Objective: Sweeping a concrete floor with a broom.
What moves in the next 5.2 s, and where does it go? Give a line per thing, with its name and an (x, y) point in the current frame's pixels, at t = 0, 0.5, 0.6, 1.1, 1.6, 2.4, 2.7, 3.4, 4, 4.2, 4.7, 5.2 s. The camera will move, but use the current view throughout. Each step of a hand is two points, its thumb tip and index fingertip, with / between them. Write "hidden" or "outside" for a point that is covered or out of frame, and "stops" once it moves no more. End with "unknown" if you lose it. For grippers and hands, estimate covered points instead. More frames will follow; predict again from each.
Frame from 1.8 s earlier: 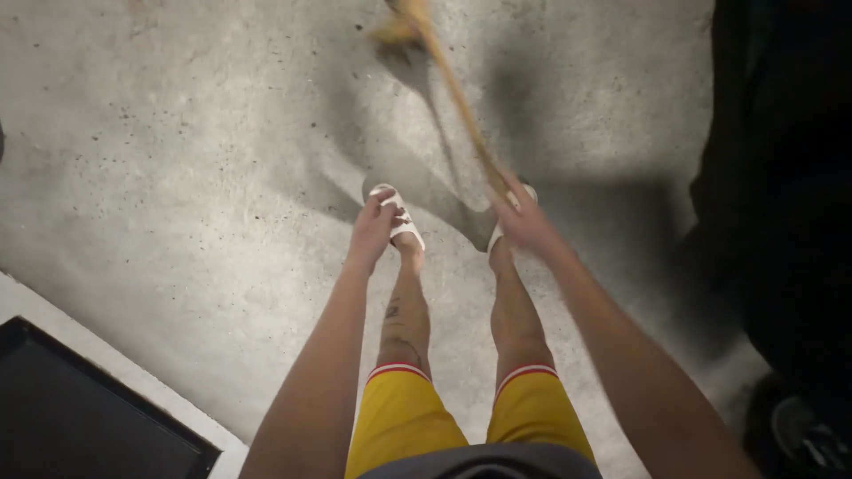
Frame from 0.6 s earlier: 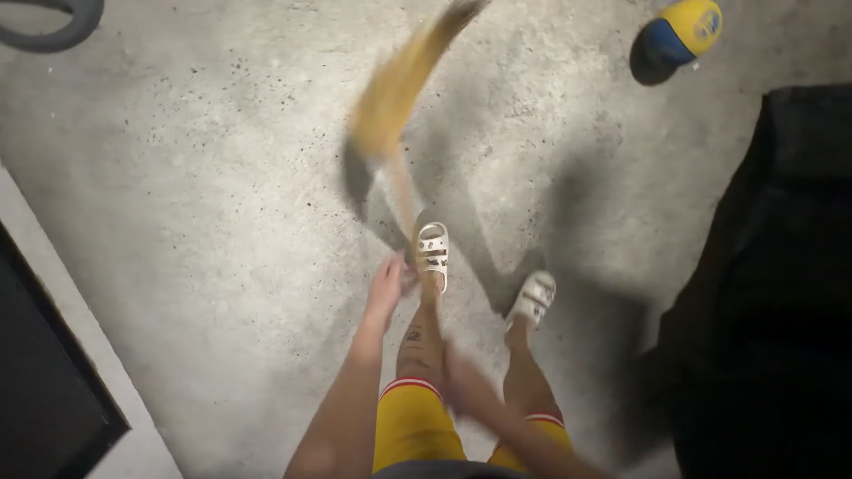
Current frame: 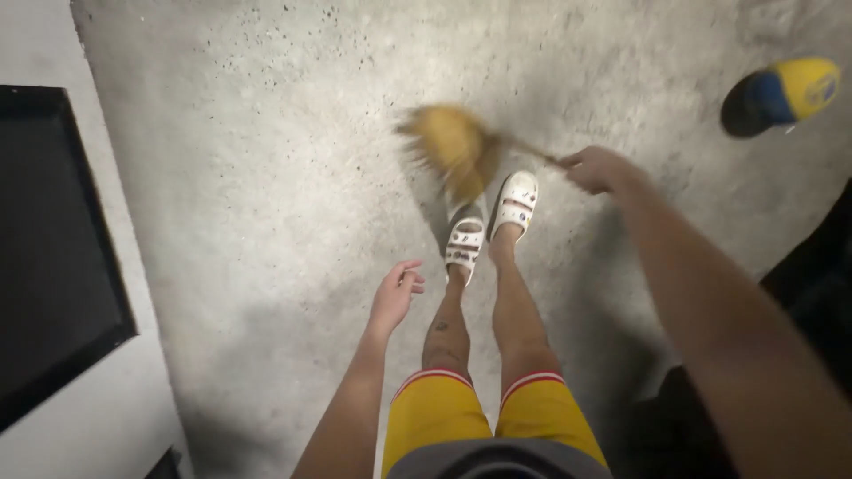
straw broom with wooden handle: (487, 138) (407, 173) (379, 215) outside (317, 198) outside (79, 95) outside outside outside outside outside
left hand: (412, 269)/(420, 264) (441, 243)/(437, 242) (435, 257)/(429, 258) (475, 204)/(473, 200) (381, 232)/(392, 237) (203, 142)/(230, 142) (188, 144)/(209, 157) outside outside outside outside outside
right hand: (571, 177)/(558, 164) (477, 320)/(473, 286) (475, 307)/(469, 279) (632, 109)/(624, 84) (393, 292)/(390, 256) (294, 148)/(310, 144) (150, 176)/(165, 159) outside (364, 2)/(371, 7) outside (195, 28)/(277, 34) outside

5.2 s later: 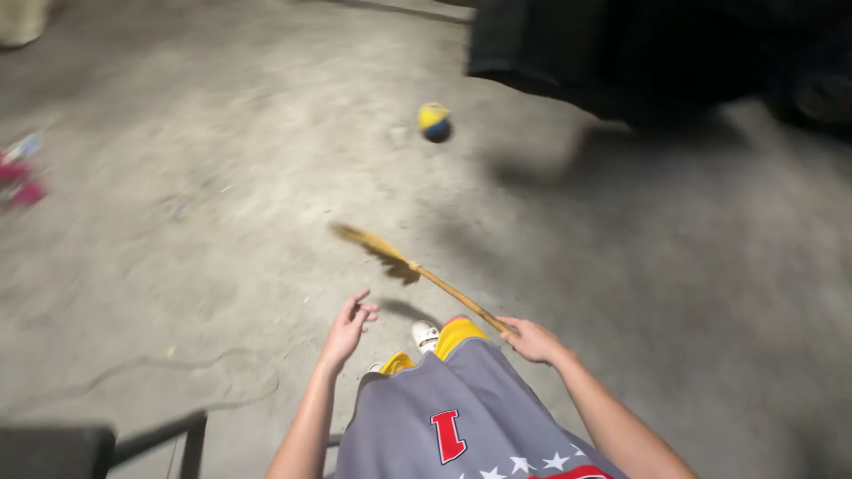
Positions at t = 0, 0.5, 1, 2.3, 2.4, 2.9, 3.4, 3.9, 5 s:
straw broom with wooden handle: (417, 267) (620, 288) (609, 280) (412, 74) (397, 40) outside outside outside (460, 76)
left hand: (367, 309)/(368, 293) (385, 295)/(388, 287) (456, 258)/(455, 252) (352, 151)/(361, 152) (356, 109)/(367, 113) (381, 35)/(383, 43) outside/(369, 14) (362, 45)/(368, 55) (420, 162)/(410, 166)
right hand: (503, 336)/(497, 316) (664, 350)/(659, 357) (649, 312)/(650, 319) (449, 130)/(451, 120) (441, 98)/(442, 90) outside outside (510, 31)/(511, 26) (495, 97)/(500, 97)

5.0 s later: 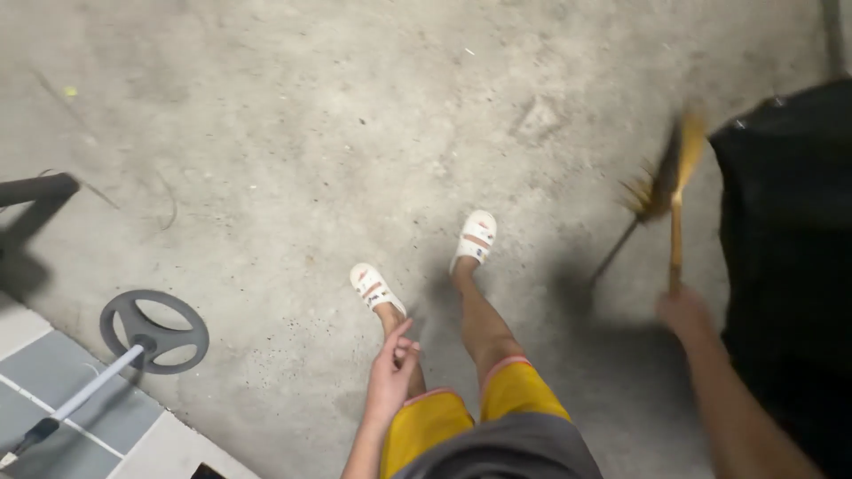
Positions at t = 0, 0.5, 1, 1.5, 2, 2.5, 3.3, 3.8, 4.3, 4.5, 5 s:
straw broom with wooden handle: (676, 200) (368, 86) (330, 169) (296, 242) (252, 276) (304, 299) (277, 357) (278, 149) (266, 197) (201, 248) (336, 285)
left hand: (416, 347)/(409, 321) (352, 282)/(340, 260) (288, 365)/(290, 346) (244, 381)/(247, 373) (297, 381)/(309, 373) (295, 395)/(309, 379) (358, 357)/(364, 350) (290, 390)/(285, 369) outside/(152, 465) outside outside
right hand: (655, 290)/(661, 291) (412, 154)/(411, 162) unknown

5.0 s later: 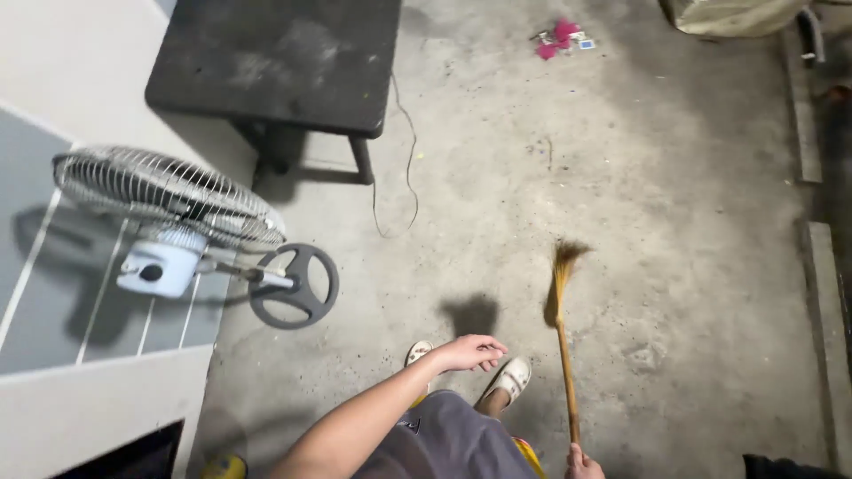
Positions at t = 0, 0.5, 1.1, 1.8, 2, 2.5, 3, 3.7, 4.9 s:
straw broom with wooden handle: (560, 327) (554, 340) outside outside (470, 467) (525, 428) (522, 471) (573, 274) (519, 152)
left hand: (500, 353)/(505, 350) (486, 400)/(490, 382) outside (435, 475)/(434, 472) (419, 450)/(417, 450) (417, 428)/(413, 429) (462, 346)/(458, 353) (475, 288)/(476, 294) (490, 175)/(491, 185)
right hand: (572, 438)/(571, 450) outside outside outside (449, 436)/(451, 440) outside (499, 451)/(491, 454) (555, 356)/(552, 352) (511, 220)/(515, 217)

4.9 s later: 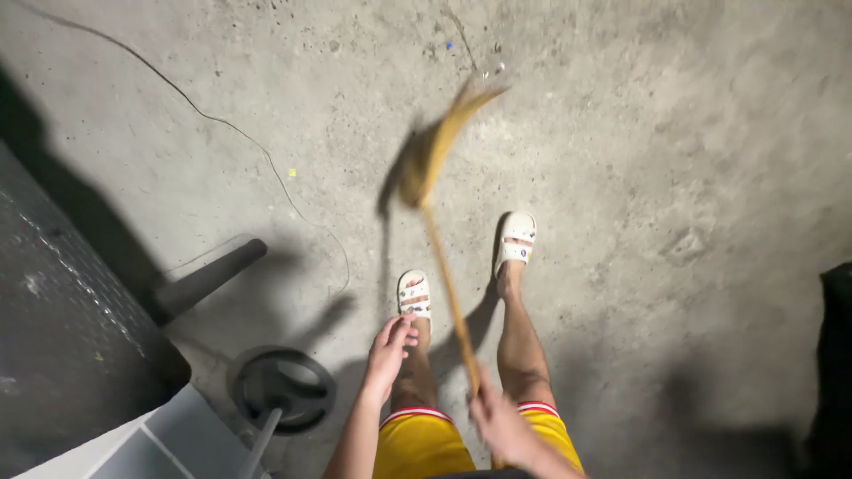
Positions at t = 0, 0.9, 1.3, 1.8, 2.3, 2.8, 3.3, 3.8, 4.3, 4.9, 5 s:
straw broom with wooden handle: (425, 205) (489, 38) (347, 257) (384, 40) (604, 182) outside (610, 123) outside outside outside outside
left hand: (405, 324)/(415, 321) (516, 255)/(516, 249) (414, 289)/(438, 290) (360, 275)/(391, 267) (419, 160)/(415, 159) (404, 122)/(397, 113) (401, 90)/(398, 86) (328, 57)/(339, 60) outside/(324, 1) outside outside
right hand: (475, 389)/(477, 356) (587, 171)/(582, 148) (461, 291)/(443, 278) (457, 112)/(447, 95) (598, 320)/(615, 307) (445, 55)/(441, 67) (624, 267)/(631, 263) (402, 20)/(400, 23) (620, 80)/(610, 90) (521, 21)/(521, 14) outside

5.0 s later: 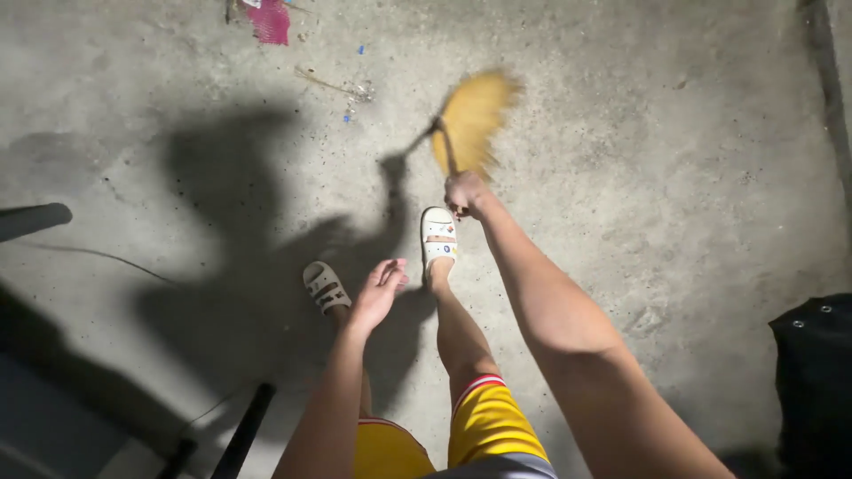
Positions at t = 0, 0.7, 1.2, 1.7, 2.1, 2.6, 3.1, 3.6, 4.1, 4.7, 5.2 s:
straw broom with wooden handle: (450, 130) (598, 209) (339, 128) (243, 246) (247, 224) (104, 253) (178, 171) outside outside outside hidden
left hand: (397, 265)/(402, 262) (393, 276)/(396, 270) (324, 292)/(332, 285) (262, 334)/(275, 325) (220, 375)/(238, 360) (204, 363)/(220, 354) (155, 357)/(175, 342) outside outside unknown
right hand: (453, 199)/(452, 199) (570, 292)/(580, 287) (343, 177)/(341, 182) (319, 430)/(335, 405) (336, 241)/(325, 230) (220, 365)/(240, 337) (258, 196)/(261, 185) (226, 278)/(214, 229) outside outside outside

